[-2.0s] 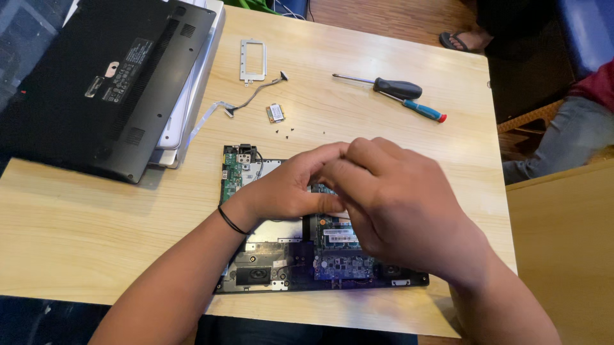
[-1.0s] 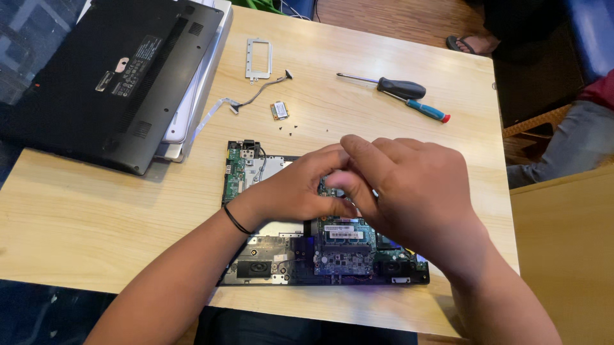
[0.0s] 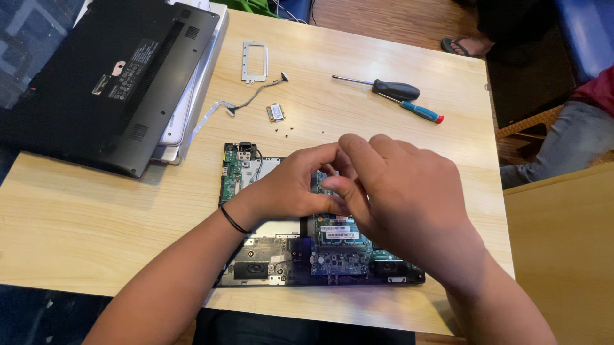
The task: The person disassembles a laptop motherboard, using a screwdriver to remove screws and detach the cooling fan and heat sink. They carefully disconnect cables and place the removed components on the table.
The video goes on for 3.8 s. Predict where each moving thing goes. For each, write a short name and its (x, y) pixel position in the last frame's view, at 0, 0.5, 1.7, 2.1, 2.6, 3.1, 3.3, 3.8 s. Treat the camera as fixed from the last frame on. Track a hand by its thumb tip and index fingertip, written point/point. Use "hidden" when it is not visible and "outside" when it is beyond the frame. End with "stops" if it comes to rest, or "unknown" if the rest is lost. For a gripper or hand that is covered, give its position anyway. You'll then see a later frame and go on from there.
left hand: (346, 210)/(347, 182) (351, 209)/(346, 185) (345, 198)/(353, 196) (352, 207)/(355, 196) (349, 209)/(342, 204) (350, 208)/(348, 208) (354, 223)/(356, 218) (353, 221)/(353, 218)
right hand: (333, 178)/(352, 165) (338, 180)/(347, 169) (385, 222)/(315, 201) (352, 200)/(346, 189) (344, 201)/(335, 194) (337, 205)/(362, 198) (382, 210)/(342, 224) (344, 206)/(367, 206)

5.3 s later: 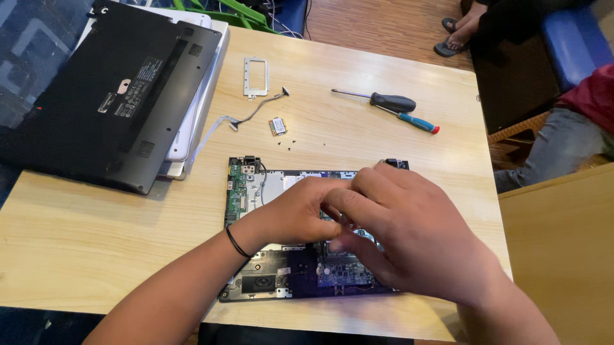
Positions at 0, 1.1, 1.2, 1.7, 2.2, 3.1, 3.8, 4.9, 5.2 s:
left hand: (340, 229)/(354, 218) (355, 230)/(347, 220) (350, 220)/(355, 222) (345, 216)/(348, 224) (356, 221)/(348, 225) (359, 208)/(370, 198) (359, 212)/(369, 205) (375, 213)/(367, 191) (375, 221)/(375, 198)
right hand: (334, 234)/(333, 213) (340, 218)/(353, 213) (385, 227)/(331, 214) (339, 224)/(343, 191) (362, 211)/(353, 205) (369, 204)/(368, 193) (366, 201)/(380, 192) (368, 197)/(374, 174) (374, 220)/(365, 213)

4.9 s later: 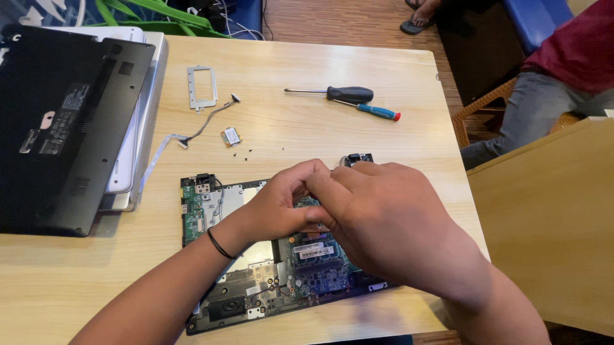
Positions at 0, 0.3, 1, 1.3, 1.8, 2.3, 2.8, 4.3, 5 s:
left hand: (332, 218)/(321, 196) (331, 228)/(332, 202) (331, 214)/(339, 210) (321, 218)/(327, 192) (333, 223)/(333, 199) (325, 211)/(336, 201) (335, 208)/(342, 204) (331, 223)/(326, 220) (335, 219)/(341, 198)
right hand: (313, 207)/(316, 181) (320, 232)/(309, 227) (357, 221)/(322, 201) (306, 214)/(326, 191) (307, 211)/(335, 193) (345, 209)/(331, 196) (367, 219)/(327, 207) (370, 231)/(331, 230) (324, 219)/(324, 200)

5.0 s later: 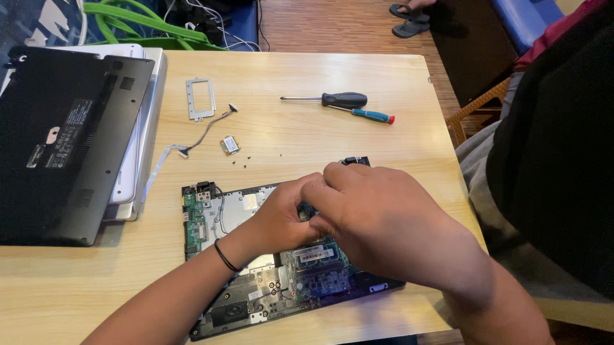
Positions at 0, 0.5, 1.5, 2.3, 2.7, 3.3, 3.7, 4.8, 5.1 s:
left hand: (331, 221)/(336, 200) (338, 226)/(326, 210) (343, 234)/(334, 224) (343, 232)/(330, 223) (342, 234)/(336, 222) (329, 225)/(329, 229) (335, 225)/(333, 229) (334, 226)/(342, 226) (342, 237)/(346, 226)
right hand: (319, 221)/(318, 202) (333, 220)/(324, 199) (333, 230)/(346, 219) (329, 229)/(343, 215) (327, 227)/(344, 217) (328, 217)/(337, 216) (335, 220)/(340, 223) (331, 227)/(329, 218) (337, 240)/(328, 239)

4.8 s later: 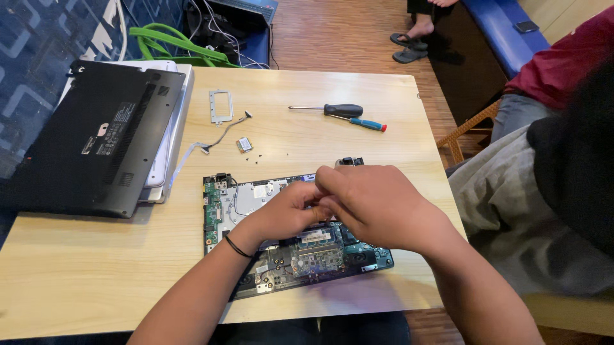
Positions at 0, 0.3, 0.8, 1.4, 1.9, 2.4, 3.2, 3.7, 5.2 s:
left hand: (333, 211)/(339, 211) (339, 218)/(342, 208) (341, 216)/(329, 202) (341, 209)/(334, 201) (334, 206)/(338, 201) (347, 219)/(339, 200) (345, 216)/(343, 202) (344, 215)/(338, 195) (340, 207)/(343, 202)
right hand: (328, 201)/(328, 196) (334, 213)/(326, 213) (326, 201)/(329, 173) (334, 205)/(343, 184) (339, 207)/(345, 185) (339, 207)/(347, 180) (331, 207)/(328, 175) (327, 207)/(330, 182) (339, 198)/(325, 193)

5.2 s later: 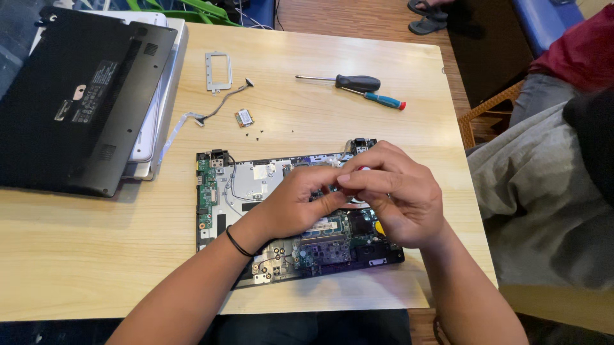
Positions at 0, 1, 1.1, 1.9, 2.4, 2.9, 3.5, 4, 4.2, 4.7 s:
red-handled screwdriver: (353, 186) (420, 149) (417, 150) (417, 160) (386, 168) (377, 174) (356, 187) (358, 192) (354, 195) (350, 185)
left hand: (354, 196)/(356, 190) (326, 208)/(320, 187) (322, 218)/(317, 199) (315, 216)/(321, 200) (306, 218)/(311, 199) (306, 217)/(310, 199) (352, 198)/(358, 194) (355, 209)/(353, 192) (352, 198)/(359, 193) (352, 204)/(342, 189)
right hand: (356, 189)/(339, 182) (401, 148)/(430, 106) (398, 145)/(426, 109) (396, 144)/(409, 123) (369, 156)/(382, 139) (361, 164)/(376, 146) (350, 203)/(346, 170) (345, 195)/(345, 177) (358, 201)/(340, 182) (337, 199)/(340, 143)

